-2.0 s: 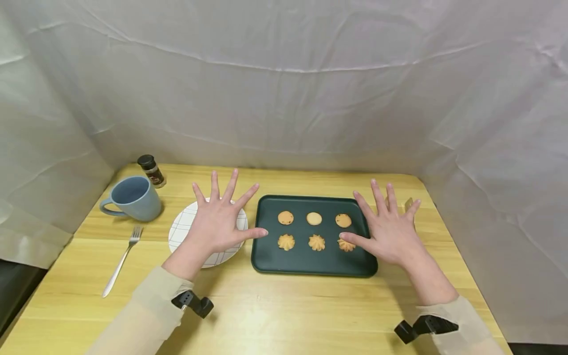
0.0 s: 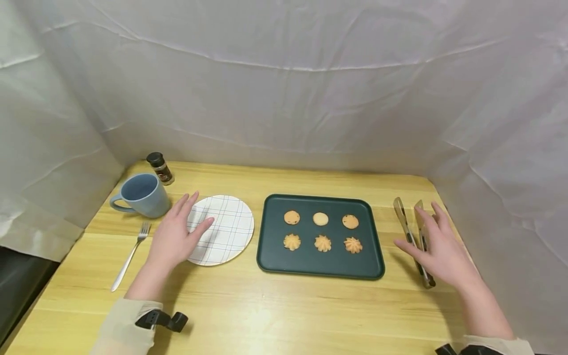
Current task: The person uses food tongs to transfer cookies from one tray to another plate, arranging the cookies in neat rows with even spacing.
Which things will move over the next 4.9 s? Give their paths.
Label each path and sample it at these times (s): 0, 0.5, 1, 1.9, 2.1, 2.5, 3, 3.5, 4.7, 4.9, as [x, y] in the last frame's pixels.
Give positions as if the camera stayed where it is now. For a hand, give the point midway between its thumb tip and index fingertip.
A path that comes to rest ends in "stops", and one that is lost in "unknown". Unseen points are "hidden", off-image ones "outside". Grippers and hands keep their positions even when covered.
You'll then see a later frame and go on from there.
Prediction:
metal food tongs: [415, 240] [415, 240] [415, 240] [415, 238] [416, 230] [413, 221] [401, 220] [388, 222] [378, 226] [378, 227]
left hand: [206, 205] [193, 211] [186, 216] stops
right hand: [409, 222] [409, 231] [413, 234] [417, 235] [419, 231] [417, 225] [402, 224] [393, 224] [382, 229] [382, 228]

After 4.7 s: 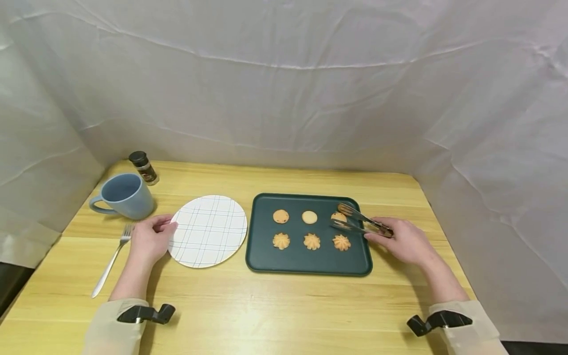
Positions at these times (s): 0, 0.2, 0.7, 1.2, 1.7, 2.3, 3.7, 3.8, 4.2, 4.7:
metal food tongs: [366, 224] [366, 224] [367, 225] [366, 225] [363, 223] [363, 224] [340, 208] [337, 208] [323, 207] [300, 206]
round golden-brown cookie: [339, 218] [339, 218] [339, 218] [337, 218] [337, 217] [337, 218] [312, 205] [308, 205] [294, 207] [272, 206]
right hand: [369, 226] [370, 226] [371, 226] [371, 226] [369, 225] [368, 226] [345, 211] [341, 211] [328, 210] [306, 208]

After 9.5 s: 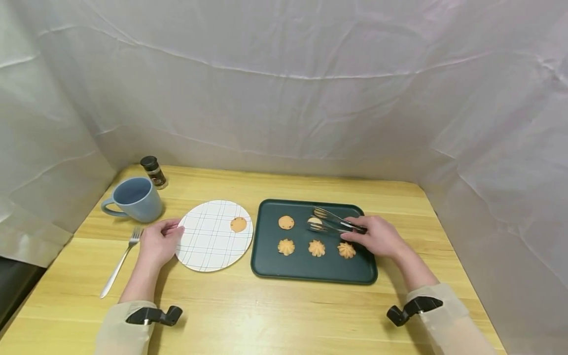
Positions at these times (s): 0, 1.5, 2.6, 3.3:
metal food tongs: [340, 225] [341, 225] [313, 211] [281, 213]
round pale yellow cookie: [314, 223] [316, 220] [286, 208] [254, 214]
right hand: [344, 226] [346, 226] [319, 213] [287, 216]

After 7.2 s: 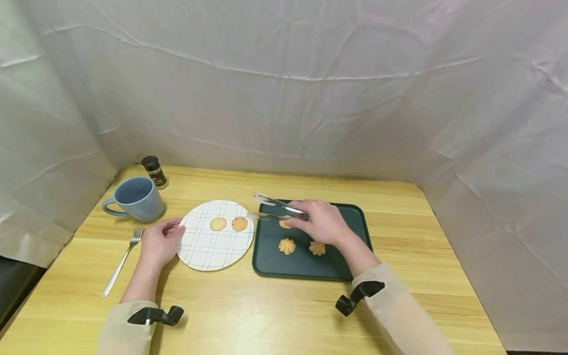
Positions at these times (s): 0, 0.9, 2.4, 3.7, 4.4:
metal food tongs: [283, 211] [310, 222] [312, 222] [296, 212] [272, 210]
round golden-brown cookie: [286, 223] [286, 223] [286, 220] [268, 211] [244, 209]
right hand: [288, 213] [313, 223] [317, 224] [302, 214] [281, 212]

